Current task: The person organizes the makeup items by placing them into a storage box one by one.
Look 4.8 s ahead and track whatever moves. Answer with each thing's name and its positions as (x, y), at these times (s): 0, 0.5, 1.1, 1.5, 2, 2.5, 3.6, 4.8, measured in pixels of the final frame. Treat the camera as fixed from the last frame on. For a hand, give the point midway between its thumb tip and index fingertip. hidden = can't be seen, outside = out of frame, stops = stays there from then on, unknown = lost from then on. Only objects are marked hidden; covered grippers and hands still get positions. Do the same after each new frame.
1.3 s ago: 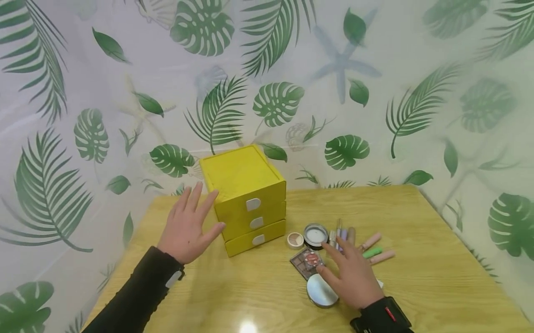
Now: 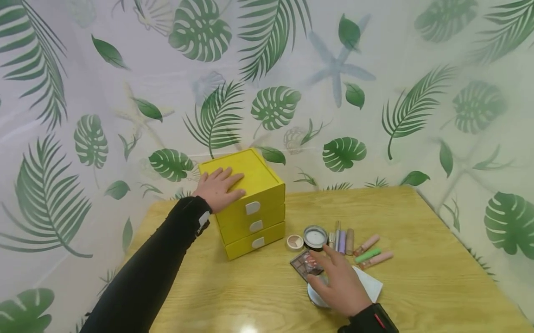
yellow drawer with white handle: (252, 206) (252, 206) (252, 206) (252, 206) (241, 211) (248, 210) (263, 223) (264, 227)
right hand: (313, 253) (288, 232) (261, 213) (258, 211) (257, 207) (264, 213) (279, 239) (321, 249)

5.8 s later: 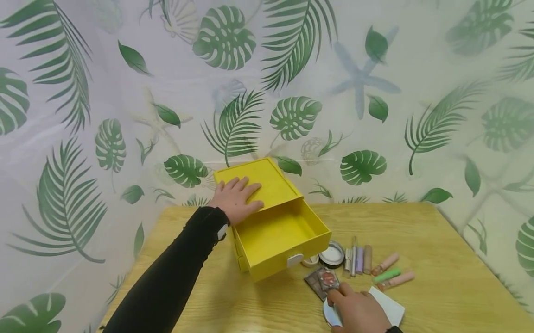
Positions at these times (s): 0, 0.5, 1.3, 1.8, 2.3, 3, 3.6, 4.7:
round silver compact: (335, 313) (332, 311) (352, 257) (337, 222) (289, 227) hidden hidden (249, 246)
right hand: (332, 305) (330, 304) (350, 255) (338, 224) (296, 226) (263, 236) (262, 241) (260, 243)

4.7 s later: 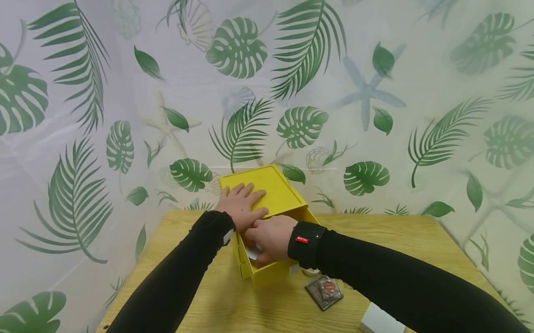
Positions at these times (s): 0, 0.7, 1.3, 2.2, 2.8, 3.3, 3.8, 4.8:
right hand: (264, 249) (263, 246) (277, 237) (335, 239) (354, 278) unknown

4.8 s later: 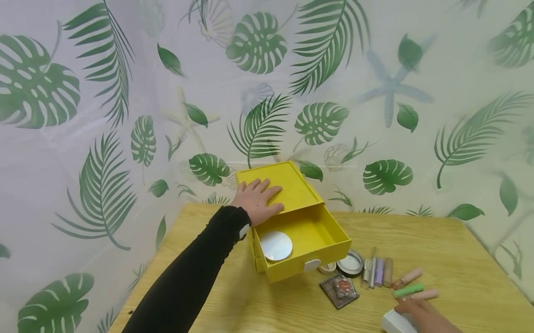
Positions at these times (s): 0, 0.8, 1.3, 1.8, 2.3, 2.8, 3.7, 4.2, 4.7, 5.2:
white rectangular box: (400, 324) (404, 293) (396, 272) (378, 254) (352, 245) (335, 235) (308, 231) (298, 230) (293, 227) (289, 225)
right hand: (394, 309) (393, 280) (386, 262) (371, 247) (350, 240) (334, 232) (310, 226) (302, 225) (298, 225) (296, 221)

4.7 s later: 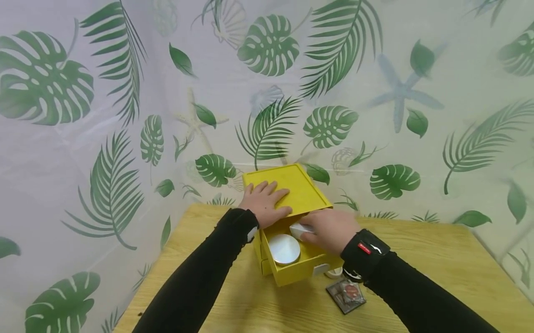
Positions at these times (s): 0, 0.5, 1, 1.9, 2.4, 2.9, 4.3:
right hand: (307, 228) (304, 224) (308, 221) (355, 212) (357, 243) (356, 260) (354, 264)

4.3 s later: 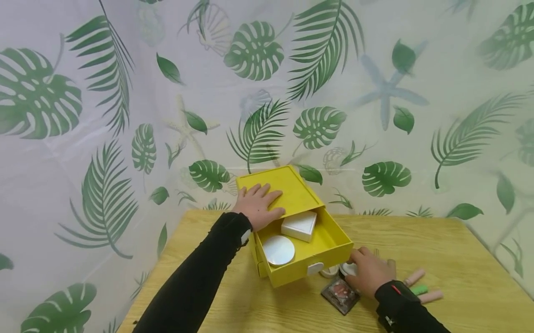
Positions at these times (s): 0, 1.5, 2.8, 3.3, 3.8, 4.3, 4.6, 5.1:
yellow drawer with white handle: (304, 247) (304, 247) (304, 247) (304, 247) (304, 247) (302, 249) (300, 244) (295, 238)
round black powder jar with clear lid: (350, 270) (336, 230) (315, 239) (316, 240) (318, 233) stops
right hand: (349, 262) (336, 225) (316, 234) (318, 226) (323, 245) (316, 258) (314, 252) (307, 244)

